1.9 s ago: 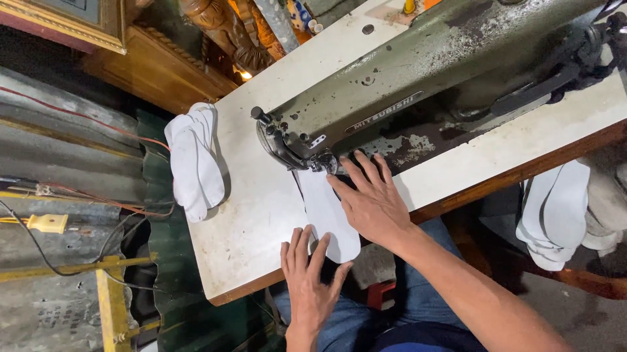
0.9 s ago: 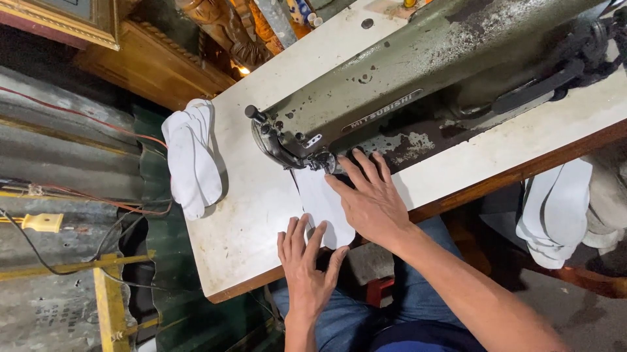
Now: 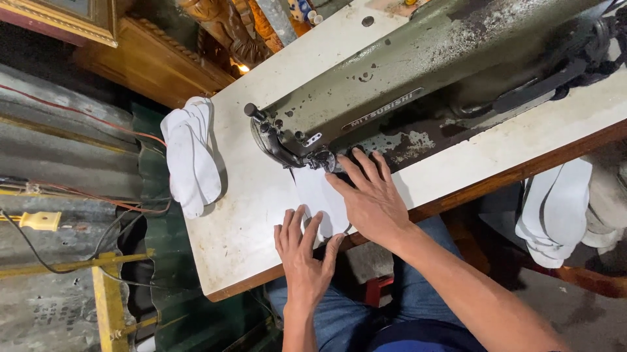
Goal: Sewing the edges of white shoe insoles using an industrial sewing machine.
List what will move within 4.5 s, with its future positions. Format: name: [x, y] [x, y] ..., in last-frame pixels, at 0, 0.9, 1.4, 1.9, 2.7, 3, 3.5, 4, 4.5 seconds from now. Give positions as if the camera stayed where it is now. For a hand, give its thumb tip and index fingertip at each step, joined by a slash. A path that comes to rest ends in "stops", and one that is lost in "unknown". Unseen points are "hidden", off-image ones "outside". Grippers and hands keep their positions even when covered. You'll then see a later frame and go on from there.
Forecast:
white shoe insole: [318, 193] [313, 187] [312, 184] [310, 182] [308, 181] stops
left hand: [339, 236]/[322, 215] [333, 227]/[312, 205] [332, 213]/[306, 198] [324, 207]/[306, 190] [324, 197]/[304, 183] [324, 194]/[301, 179] [290, 176]/[294, 168] [289, 176]/[290, 162] [291, 174]/[286, 170]

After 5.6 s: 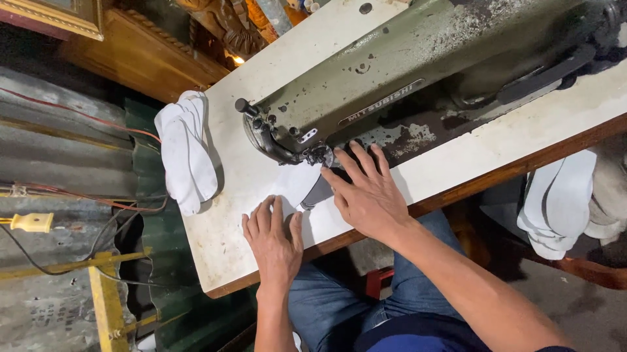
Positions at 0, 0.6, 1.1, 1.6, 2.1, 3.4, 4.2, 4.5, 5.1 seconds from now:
white shoe insole: [291, 191] [300, 202] [311, 205] [311, 202] [311, 197] [313, 189] [313, 184] [312, 182] [310, 178]
left hand: [300, 214]/[282, 198] [312, 245]/[292, 227] [330, 261]/[314, 241] [324, 255]/[314, 239] [328, 247]/[316, 231] [330, 229]/[318, 213] [328, 215]/[314, 202] [327, 211]/[313, 198] [324, 203]/[310, 190]

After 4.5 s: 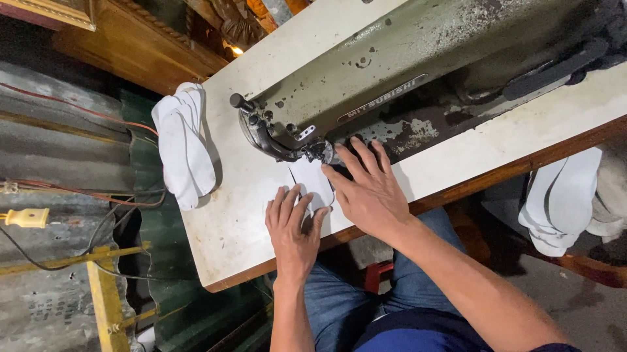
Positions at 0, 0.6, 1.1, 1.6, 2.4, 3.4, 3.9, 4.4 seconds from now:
white shoe insole: [312, 179] [309, 175] [309, 172] [308, 169] [307, 168] [260, 141] [269, 171] [279, 181]
left hand: [327, 209]/[312, 196] [324, 201]/[310, 187] [319, 194]/[306, 181] [316, 189]/[305, 175] [280, 161]/[281, 146] [283, 157]/[274, 140] [284, 188]/[270, 170] [290, 207]/[276, 189]

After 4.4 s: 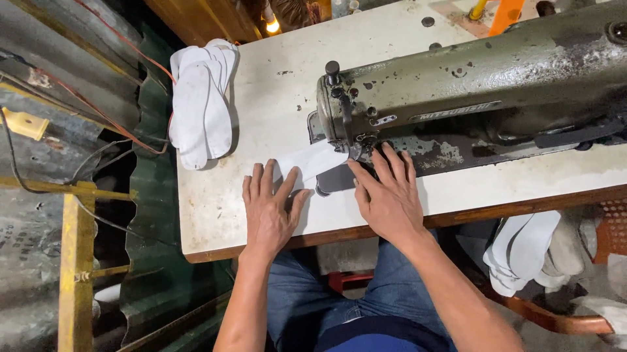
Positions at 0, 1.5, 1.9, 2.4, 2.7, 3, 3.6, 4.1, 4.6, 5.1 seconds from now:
white shoe insole: [305, 163] [341, 194] [342, 187] [341, 183] [342, 180] [343, 177] [342, 175] [341, 172] [340, 170] [339, 168]
left hand: [308, 192]/[297, 171] [360, 251]/[357, 233] [356, 246]/[355, 226] [356, 240]/[352, 218] [355, 236]/[351, 215] [354, 232]/[350, 212] [355, 227]/[348, 204] [355, 217]/[346, 197] [351, 211]/[344, 193] [346, 205]/[341, 189]
right hand: [358, 180]/[349, 164] [366, 183]/[353, 163] [368, 182]/[354, 164] stops

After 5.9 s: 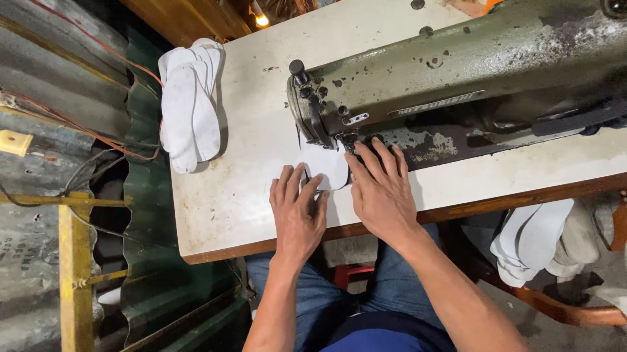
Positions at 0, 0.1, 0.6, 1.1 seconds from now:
left hand: [326, 193]/[321, 178] [325, 193]/[321, 177] [322, 187]/[319, 170] [321, 180]/[318, 164]

